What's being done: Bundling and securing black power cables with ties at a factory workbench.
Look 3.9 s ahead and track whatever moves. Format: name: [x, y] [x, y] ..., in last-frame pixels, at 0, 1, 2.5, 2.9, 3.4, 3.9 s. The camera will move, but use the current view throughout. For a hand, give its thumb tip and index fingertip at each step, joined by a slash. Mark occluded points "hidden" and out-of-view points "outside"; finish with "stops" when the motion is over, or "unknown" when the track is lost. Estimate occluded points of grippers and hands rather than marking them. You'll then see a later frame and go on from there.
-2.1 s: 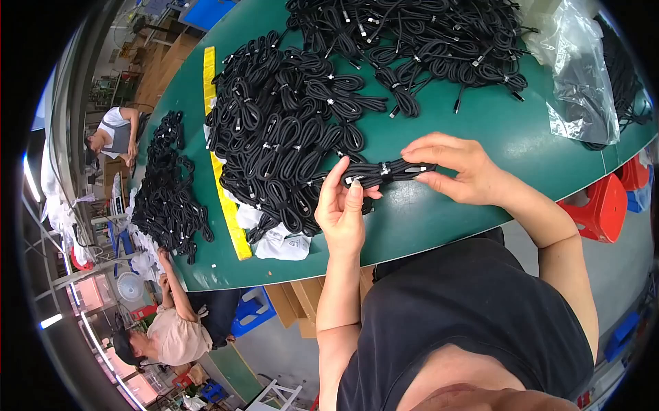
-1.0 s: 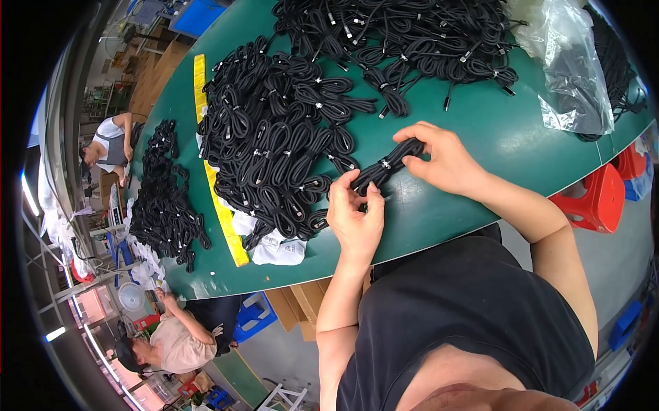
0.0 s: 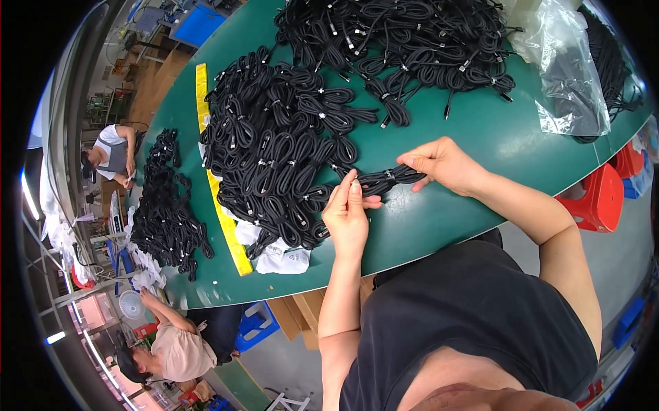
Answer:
coiled black cable with white tie: [388, 178] [377, 184] [356, 177] stops
coiled black cable with white tie: [388, 100] [399, 81] [376, 152] [381, 151] [390, 183] [412, 231]
left hand: [356, 184]/[356, 173] [364, 170]/[377, 146] [380, 170]/[378, 144] [382, 167]/[384, 144] [369, 189]/[393, 183] [397, 237]/[409, 217]
right hand: [406, 160]/[397, 162] [394, 85]/[386, 72] [400, 171]/[403, 164] [400, 166]/[403, 161] [423, 160]/[422, 150] [455, 213]/[452, 206]

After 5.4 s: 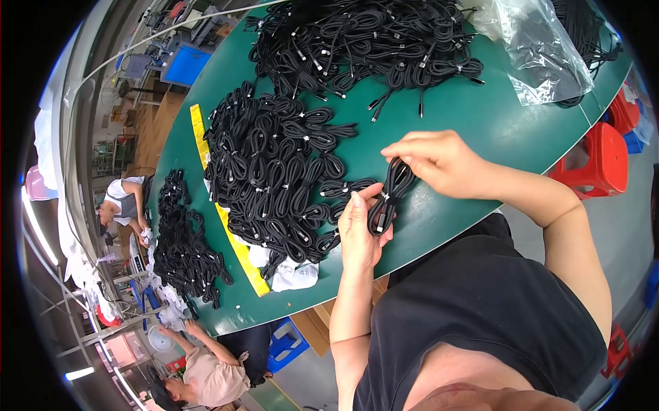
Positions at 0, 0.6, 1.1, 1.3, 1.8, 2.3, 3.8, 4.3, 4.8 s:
coiled black cable with white tie: [389, 195] [404, 191] [362, 203] hidden hidden hidden hidden hidden hidden
coiled black cable with black strap: hidden hidden hidden hidden [299, 96] [311, 102] [336, 191] [337, 196] [341, 192]
left hand: [352, 196]/[380, 188] [418, 201]/[416, 202] [369, 223]/[352, 206] [368, 216]/[341, 198] [308, 186]/[287, 173] [315, 179]/[299, 169] [328, 200]/[344, 180] [331, 205]/[343, 188] [342, 202]/[350, 183]
right hand: [406, 164]/[385, 154] [394, 152]/[377, 142] [362, 184]/[348, 154] [345, 190]/[328, 156] [291, 112]/[297, 102] [325, 114]/[326, 106] [385, 207]/[386, 200] [378, 207]/[381, 200] [369, 202]/[375, 195]

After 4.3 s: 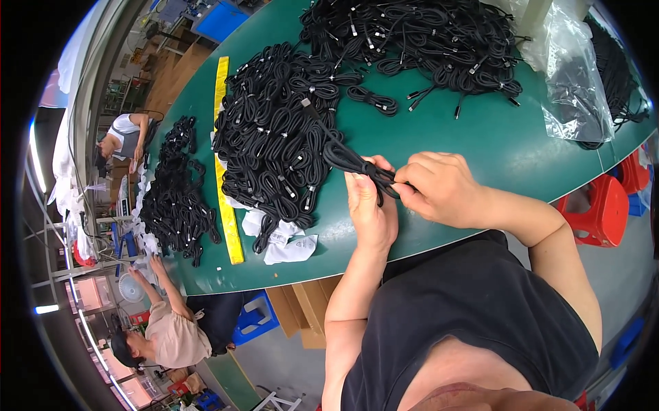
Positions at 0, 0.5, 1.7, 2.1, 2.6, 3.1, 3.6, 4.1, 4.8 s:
coiled black cable with black strap: [364, 169] [367, 166] [378, 180] [362, 165] [383, 177] [372, 172] [403, 177] [396, 162] [321, 130]
coiled black cable with white tie: [372, 100] [372, 100] [372, 100] [372, 100] [372, 100] [372, 100] [372, 100] [372, 100] [361, 91]
left hand: [357, 175]/[371, 162] [367, 176]/[377, 160] [355, 172]/[386, 156] [309, 183]/[364, 147] [400, 182]/[396, 162] [383, 177]/[392, 160] [382, 185]/[419, 166] [359, 166]/[390, 150] [305, 145]/[331, 137]
right hand: [402, 190]/[408, 183] [395, 183]/[403, 176] [413, 148]/[404, 128] [417, 174]/[417, 163] [410, 183]/[405, 174] [405, 186]/[401, 173] [392, 150]/[376, 132] [394, 116]/[379, 110] [361, 88]/[356, 91]

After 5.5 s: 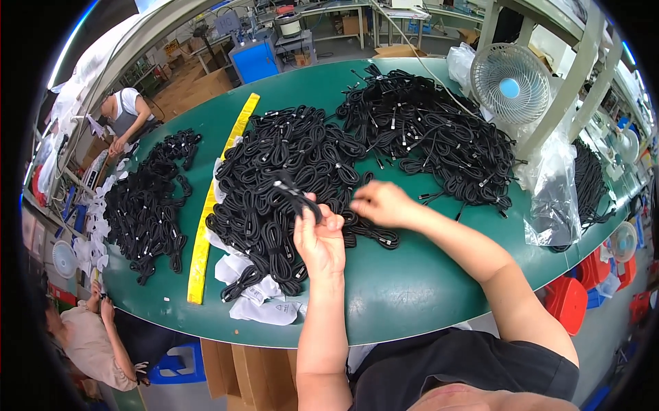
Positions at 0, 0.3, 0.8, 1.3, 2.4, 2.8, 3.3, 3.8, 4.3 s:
coiled black cable with black strap: [302, 201] [283, 257] hidden hidden hidden hidden hidden hidden hidden
coiled black cable with white tie: hidden [372, 141] [412, 151] [366, 216] [374, 216] [367, 222] [330, 226] [327, 221] [337, 213]
left hand: [300, 211]/[308, 194] [332, 207]/[336, 190] [354, 208]/[360, 200] [356, 213]/[374, 205] [369, 215]/[384, 217] [356, 216]/[372, 215] [305, 213]/[322, 200] [312, 210]/[334, 204] [322, 206]/[344, 195]
right hand: [358, 205]/[360, 196] [367, 138]/[354, 129] [415, 138]/[414, 118] [388, 201]/[378, 186] [373, 212]/[379, 214] [367, 211]/[368, 212] [342, 226]/[351, 208] [341, 237]/[345, 235] [343, 225]/[350, 225]

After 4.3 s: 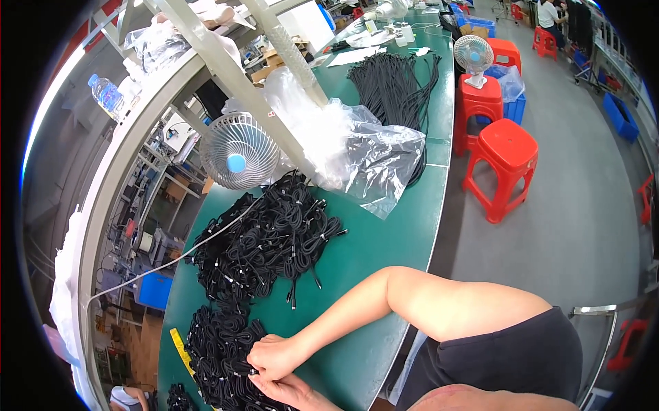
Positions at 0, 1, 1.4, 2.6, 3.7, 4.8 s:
coiled black cable with white tie: [254, 370] [251, 325] [252, 331] [266, 321] hidden hidden
coiled black cable with black strap: hidden hidden hidden hidden [241, 295] [224, 325]
left hand: [243, 376]/[248, 356] [222, 344]/[245, 326] [224, 347]/[252, 330] [252, 330]/[277, 322] [223, 344]/[226, 336] [240, 330]/[229, 316]
right hand: [263, 373]/[268, 367] [219, 295]/[216, 299] [225, 298]/[220, 300] [233, 290]/[236, 303] [231, 296]/[234, 292] [250, 323]/[248, 318]

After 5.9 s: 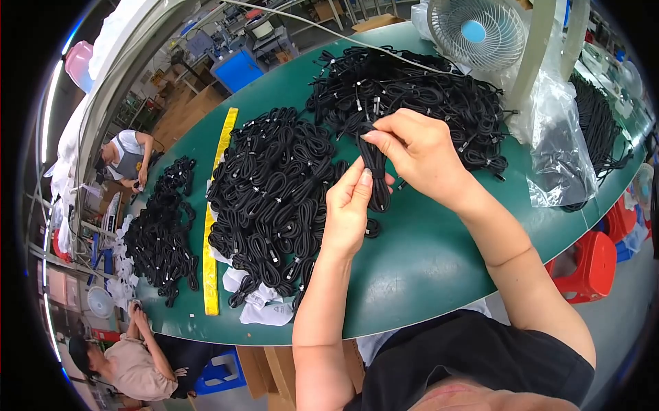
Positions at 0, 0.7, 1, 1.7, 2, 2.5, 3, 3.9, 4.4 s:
coiled black cable with black strap: [374, 167] [358, 165] [365, 157] [325, 161] [314, 168] [312, 167] [315, 169] [332, 166] [335, 157]
left hand: [369, 171]/[377, 152] [351, 167]/[358, 146] [369, 176]/[357, 148] [324, 177]/[310, 148] [304, 174]/[311, 156] [306, 170]/[305, 161] [318, 178]/[311, 161] [334, 171]/[329, 152] [302, 164]/[304, 145]
right hand: [371, 141]/[381, 133] [360, 143]/[375, 144] [357, 142]/[368, 125] [363, 144]/[357, 125] [359, 171]/[359, 160] [371, 167]/[371, 156] [368, 167]/[372, 164] [360, 172]/[359, 159] [361, 147]/[356, 138]

